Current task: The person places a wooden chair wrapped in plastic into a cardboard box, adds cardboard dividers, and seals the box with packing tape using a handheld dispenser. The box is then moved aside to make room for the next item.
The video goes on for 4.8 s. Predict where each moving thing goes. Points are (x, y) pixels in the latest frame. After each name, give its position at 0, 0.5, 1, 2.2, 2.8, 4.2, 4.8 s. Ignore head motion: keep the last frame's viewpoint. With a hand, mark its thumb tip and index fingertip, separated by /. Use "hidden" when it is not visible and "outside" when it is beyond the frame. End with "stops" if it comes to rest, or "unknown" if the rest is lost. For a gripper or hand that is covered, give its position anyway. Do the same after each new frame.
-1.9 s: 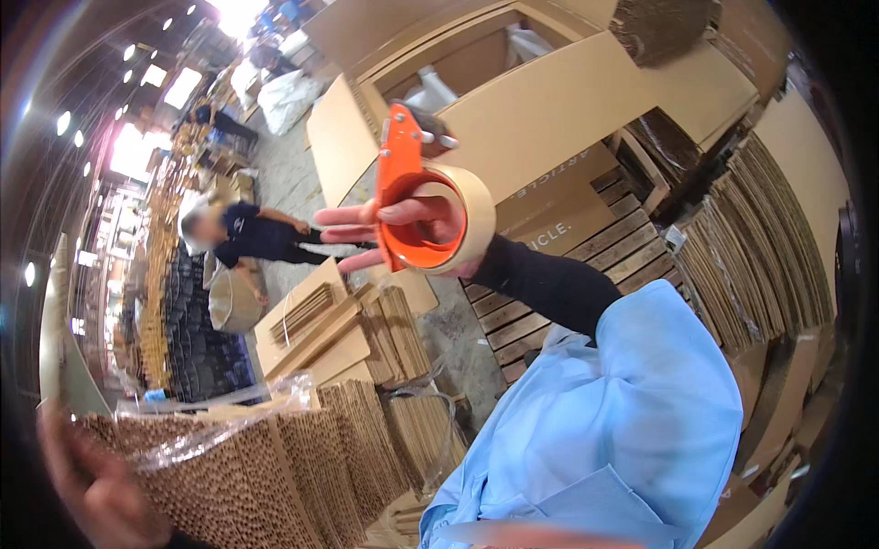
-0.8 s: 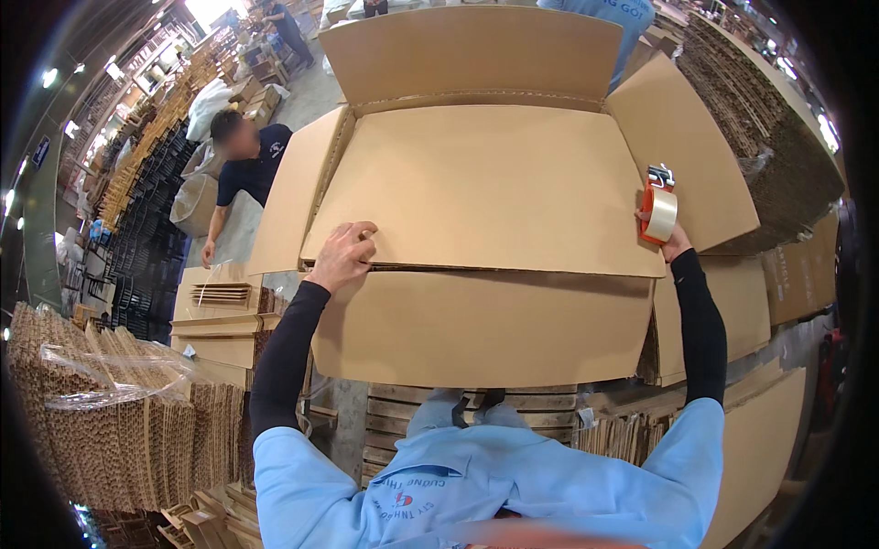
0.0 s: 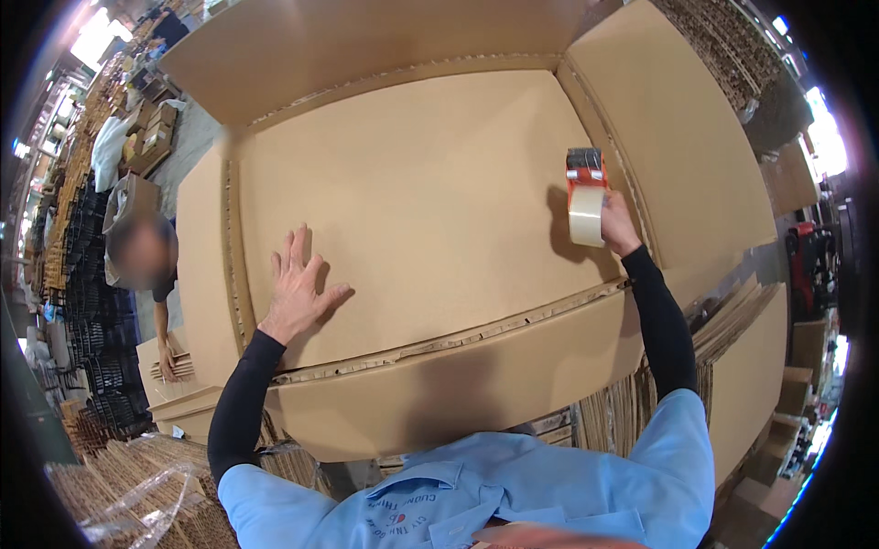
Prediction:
orange tape dispenser with tape roll: (586, 200) (715, 317) (648, 353) (675, 266) (798, 110) (540, 377) (522, 348)
large cardboard box: (446, 350) (446, 350) (457, 288) (449, 301) (436, 217) (437, 252) (407, 276)
left hand: (347, 290)/(318, 269) (181, 365)/(181, 367) (334, 392)/(325, 357) (232, 387)/(270, 387) (264, 364)/(246, 355) (252, 328)/(234, 307) (287, 36)/(255, 26)
right hand: (587, 218)/(585, 202) (731, 299)/(723, 271) (639, 316)/(620, 303) (660, 248)/(644, 235) (772, 91)/(736, 66) (536, 328)/(510, 304) (518, 335)/(518, 319)

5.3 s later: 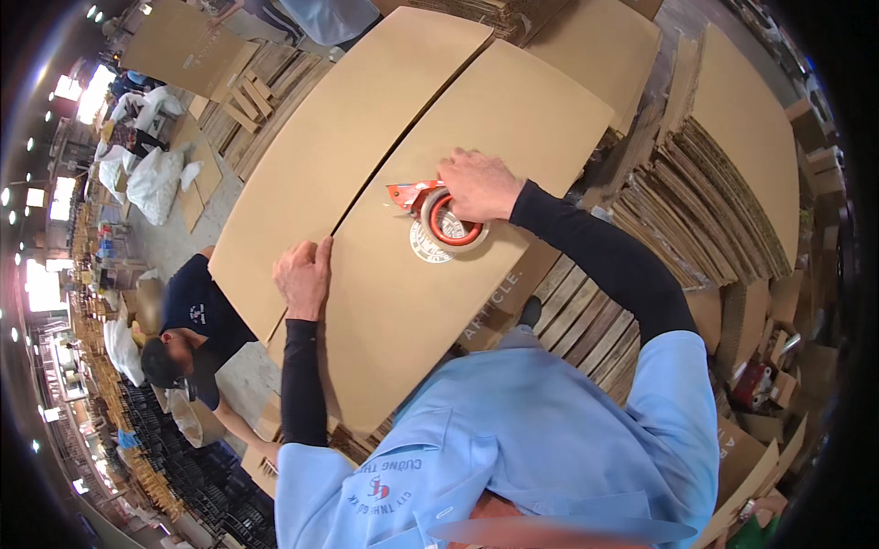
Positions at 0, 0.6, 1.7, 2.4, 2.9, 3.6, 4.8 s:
orange tape dispenser with tape roll: (442, 214) (456, 220) (456, 220) (456, 220) (466, 211) (446, 229) (391, 194)
large cardboard box: (398, 192) (405, 182) (421, 174) (395, 209) (401, 215) (394, 244) (421, 238)
left hand: (332, 246)/(319, 262) (312, 202)/(301, 214) (306, 106)/(299, 121) (311, 107)/(303, 117) (289, 141)/(288, 150) (189, 315)/(178, 314) (316, 141)/(307, 150)
right hand: (457, 203)/(453, 177) (468, 57)/(499, 44) (505, 9)/(510, 10) (504, 41)/(497, 33) (512, 191)/(482, 154) (508, 192)/(425, 155) (490, 154)/(462, 137)

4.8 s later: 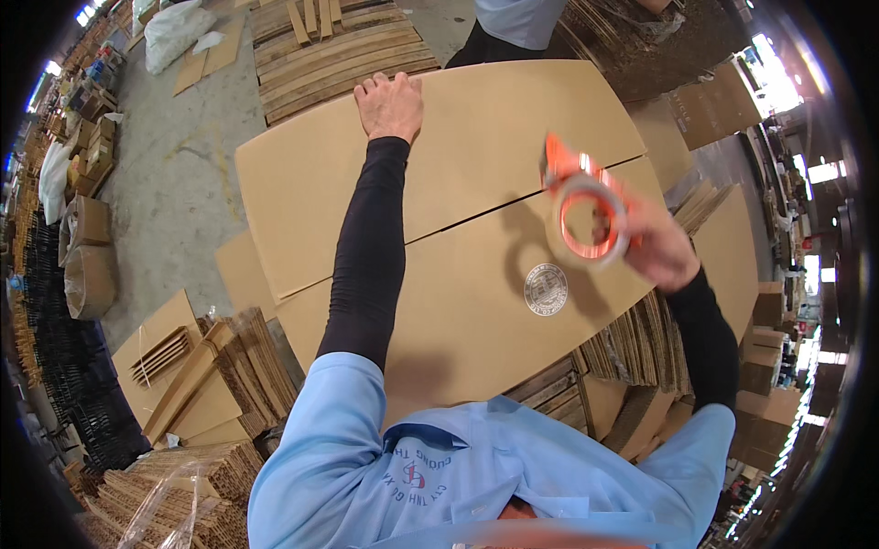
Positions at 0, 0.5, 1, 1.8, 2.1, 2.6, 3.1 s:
orange tape dispenser with tape roll: (582, 209) (445, 82) (554, 255) (562, 384) (657, 343) (718, 286) (234, 319)
large cardboard box: (446, 233) (456, 232) (461, 221) stops
left hand: (415, 82)/(395, 83) (404, 80)/(396, 79) (446, 82)/(432, 70) (550, 325)/(541, 275) (452, 82)/(411, 71) (400, 203)/(360, 186) (448, 181)/(408, 164)
right hand: (617, 220)/(592, 187) (449, 67)/(440, 55) (550, 266)/(534, 242) (561, 392)/(562, 384) (653, 345)/(651, 322) (714, 263)/(712, 222) (232, 329)/(238, 319)

